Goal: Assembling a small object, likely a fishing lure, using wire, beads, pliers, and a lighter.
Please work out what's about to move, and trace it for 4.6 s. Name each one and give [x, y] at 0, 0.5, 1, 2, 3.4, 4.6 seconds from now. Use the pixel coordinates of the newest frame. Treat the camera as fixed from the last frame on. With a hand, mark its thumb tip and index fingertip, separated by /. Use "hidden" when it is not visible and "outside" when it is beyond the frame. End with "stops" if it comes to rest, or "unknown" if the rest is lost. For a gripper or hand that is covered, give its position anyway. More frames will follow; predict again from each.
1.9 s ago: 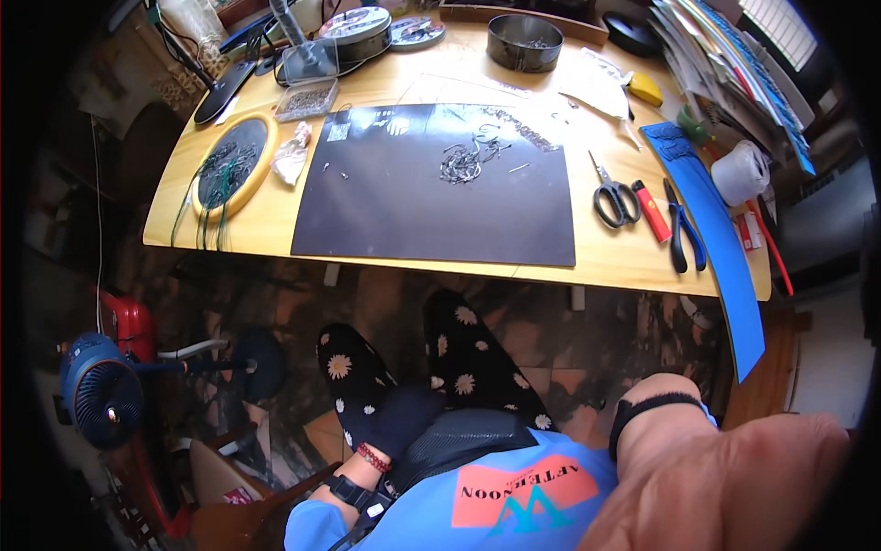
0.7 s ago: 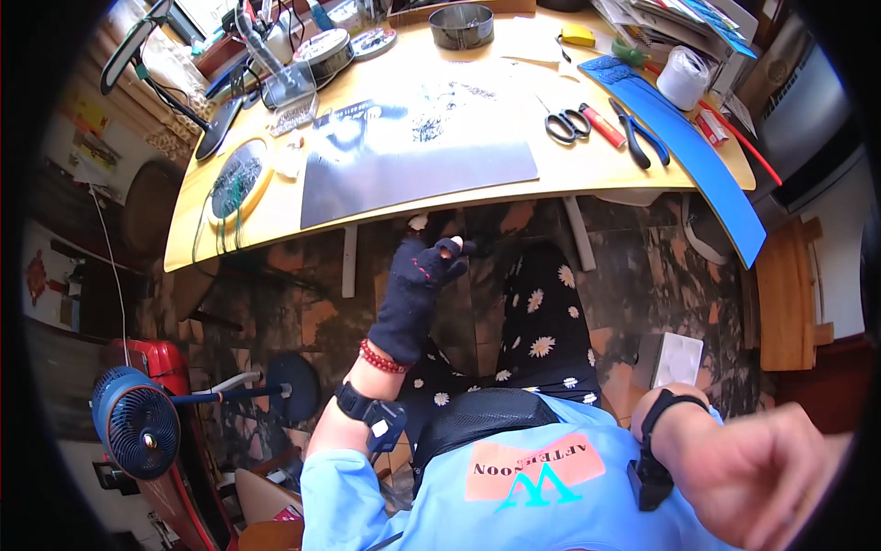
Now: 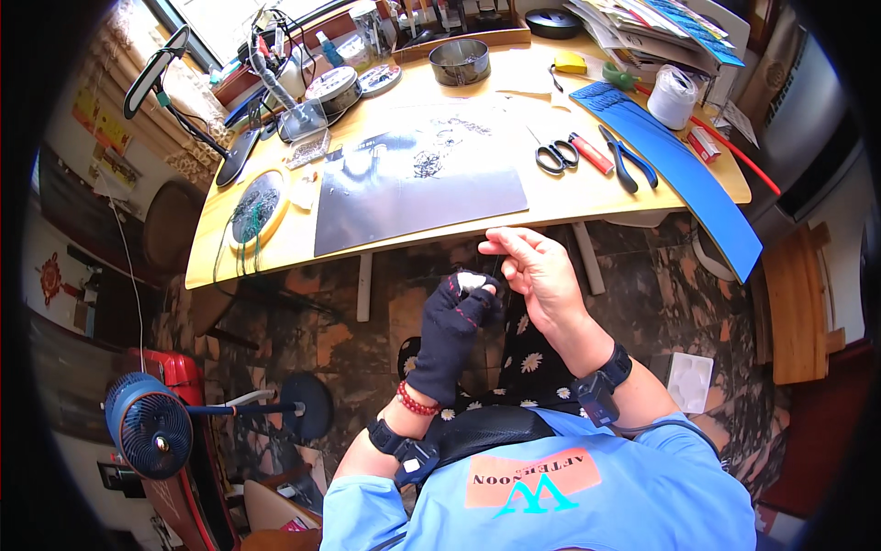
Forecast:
green braided fishing line: [490, 259] [494, 277] [432, 355] [428, 302] [478, 277] [487, 288]
left hand: [489, 289]/[493, 292] [475, 369]/[477, 366] [427, 349]/[431, 350] [446, 333]/[441, 329] [425, 193]/[409, 177] [338, 202]/[334, 184]
right hand: [506, 233]/[491, 235] [491, 289]/[479, 297] [440, 362]/[440, 366] [435, 315]/[436, 314] [493, 282]/[491, 284] [498, 295]/[500, 297]

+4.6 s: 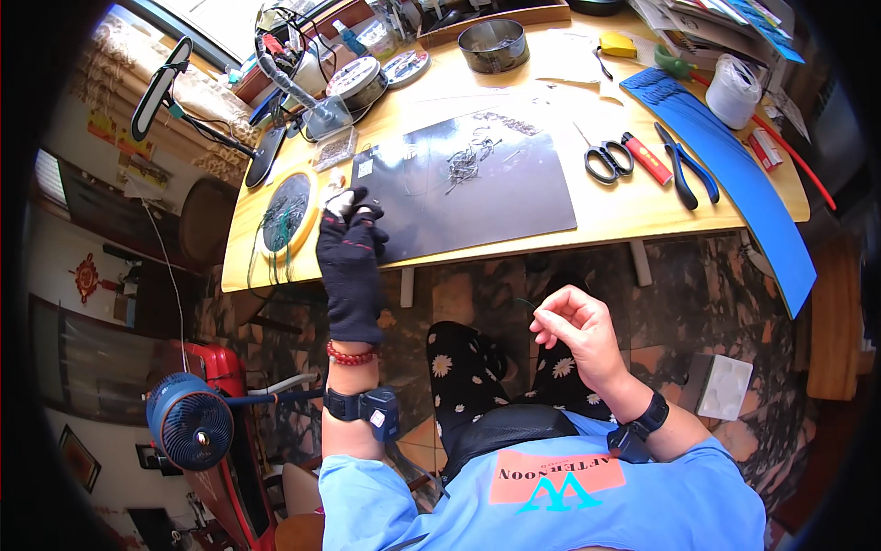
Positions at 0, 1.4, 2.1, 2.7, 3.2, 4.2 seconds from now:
green braided fishing line: [529, 304] [524, 313] [500, 305] [479, 333] stops
small metal fishing hook: hidden [431, 208] [425, 277] [479, 340] [482, 340] [486, 340]
left hand: [368, 211]/[362, 190] [417, 215]/[411, 208] [412, 276]/[417, 274] [462, 341]/[469, 337] [468, 339]/[467, 339] [477, 341]/[477, 337]
right hand: [540, 313]/[542, 315] [537, 322]/[536, 323] [507, 317]/[514, 318] [491, 343]/[497, 346] [496, 346]/[500, 347] [498, 341]/[499, 341]

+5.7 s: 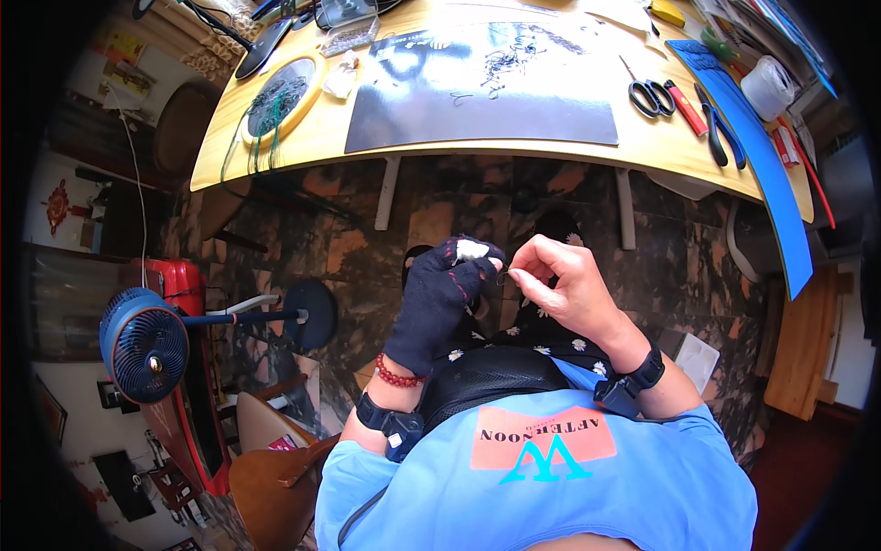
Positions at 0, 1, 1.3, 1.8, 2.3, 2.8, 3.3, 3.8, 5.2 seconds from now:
green braided fishing line: [505, 270] [462, 265] [501, 265] [494, 291] [482, 300] [476, 276] [460, 288] [479, 272] [494, 281]
small metal fishing hook: [504, 269] [518, 253] [507, 253] [499, 270] [501, 278] [498, 281] [487, 270] [494, 271] [498, 280]
left hand: [492, 269]/[494, 257] [382, 240]/[392, 236] [485, 266]/[486, 263] [488, 270]/[488, 263] [494, 279]/[494, 273] [493, 278]/[492, 279] [479, 262]/[482, 266] [488, 274]/[486, 266] [492, 284]/[488, 274]
right hand: [515, 274]/[524, 271] [531, 245]/[534, 249] [520, 245]/[517, 253] [506, 265]/[508, 273] [508, 277]/[513, 283] [504, 279]/[507, 285] [492, 278]/[499, 270] [502, 268]/[504, 273] [508, 275]/[508, 279]

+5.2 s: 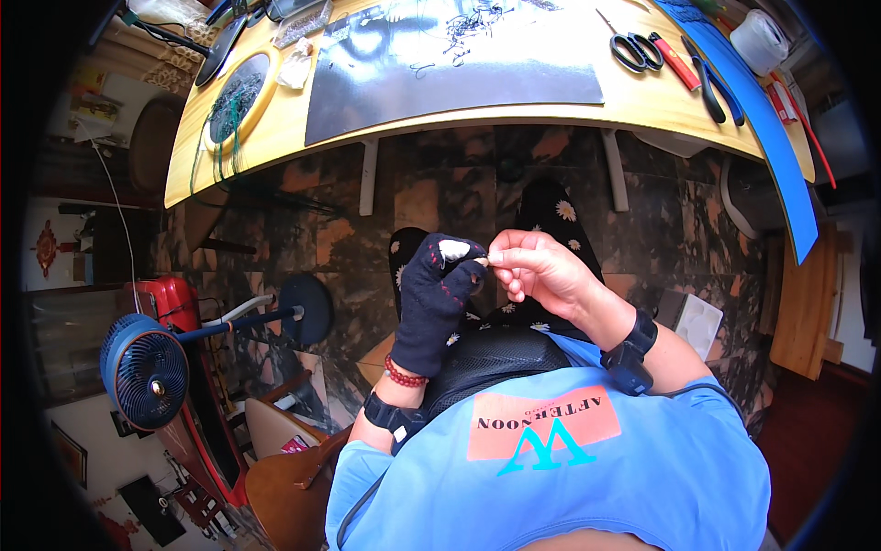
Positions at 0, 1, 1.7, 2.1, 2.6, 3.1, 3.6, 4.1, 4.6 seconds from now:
green braided fishing line: [482, 262] [484, 258] [491, 263] [489, 270] [500, 262] [500, 262] [502, 265] [501, 271] [499, 276]
small metal fishing hook: [486, 260] [496, 260] [500, 260] [504, 260] [504, 267] [504, 269] [504, 268] [505, 271] [508, 274]
left hand: [480, 265]/[475, 255] [482, 271]/[483, 245] [483, 274]/[481, 264] [464, 265]/[465, 260] [509, 288]/[503, 253] [512, 289]/[510, 256] [500, 279]/[494, 260] [503, 283]/[499, 268] [504, 283]/[498, 273]
right hand: [495, 254]/[497, 259] [501, 256]/[507, 259] [506, 254]/[514, 258] [510, 253]/[516, 258] [510, 263]/[516, 265] [510, 265]/[517, 267] [510, 261]/[515, 265] [510, 266]/[513, 271] [512, 269]/[518, 272]

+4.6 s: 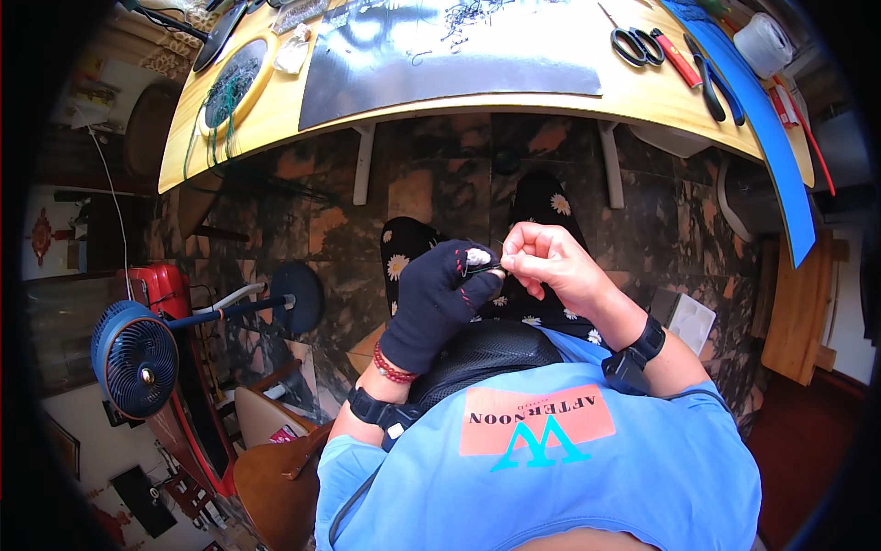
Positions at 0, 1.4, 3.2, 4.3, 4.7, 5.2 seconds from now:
green braided fishing line: [490, 267] [496, 244] [473, 233] [478, 261] [481, 239] [486, 249]
left hand: [495, 274]/[489, 264] [487, 272]/[497, 232] [423, 247]/[474, 213] [454, 251]/[479, 272] [425, 242]/[480, 235] [457, 267]/[479, 237]

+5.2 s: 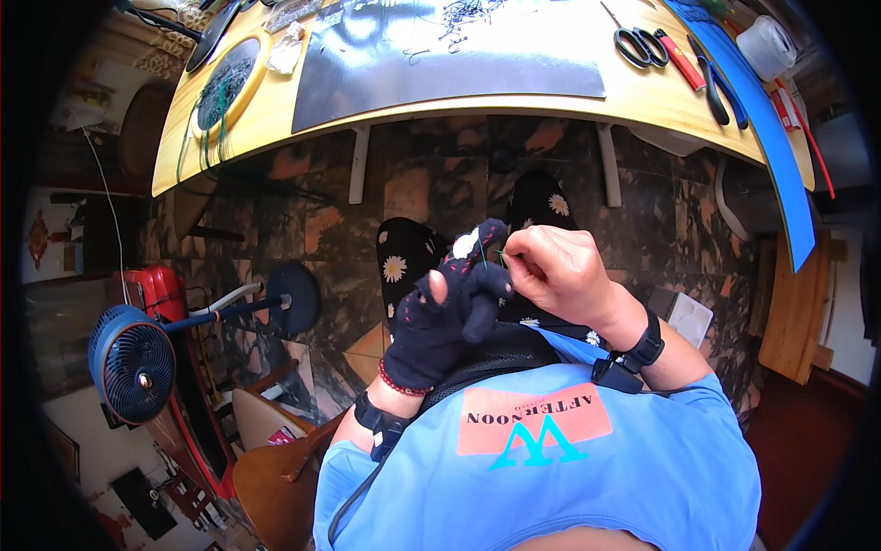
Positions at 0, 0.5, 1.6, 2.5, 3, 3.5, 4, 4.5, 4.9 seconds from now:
green braided fishing line: [485, 253] [485, 259] [484, 241] [477, 238] [491, 245] [483, 248] [485, 253] [483, 251] [491, 224]
small metal fishing hook: [500, 260] [490, 271] [489, 250] [489, 257] [494, 249] [491, 266] [493, 273] [470, 252] [437, 241]
left hand: [455, 273]/[477, 241] [439, 248]/[466, 253] [459, 256]/[456, 227] [450, 244]/[473, 220] [470, 261]/[478, 248] [470, 263]/[469, 219] [488, 276]/[482, 231] [462, 255]/[436, 224] [428, 246]/[398, 206]
right hand: [511, 260]/[517, 254] [508, 266]/[516, 259] [501, 249]/[512, 245] [506, 253]/[513, 249] [504, 242]/[510, 237] [511, 265]/[513, 257] [507, 274]/[515, 266] [519, 250]/[521, 250] [554, 215]/[554, 210]

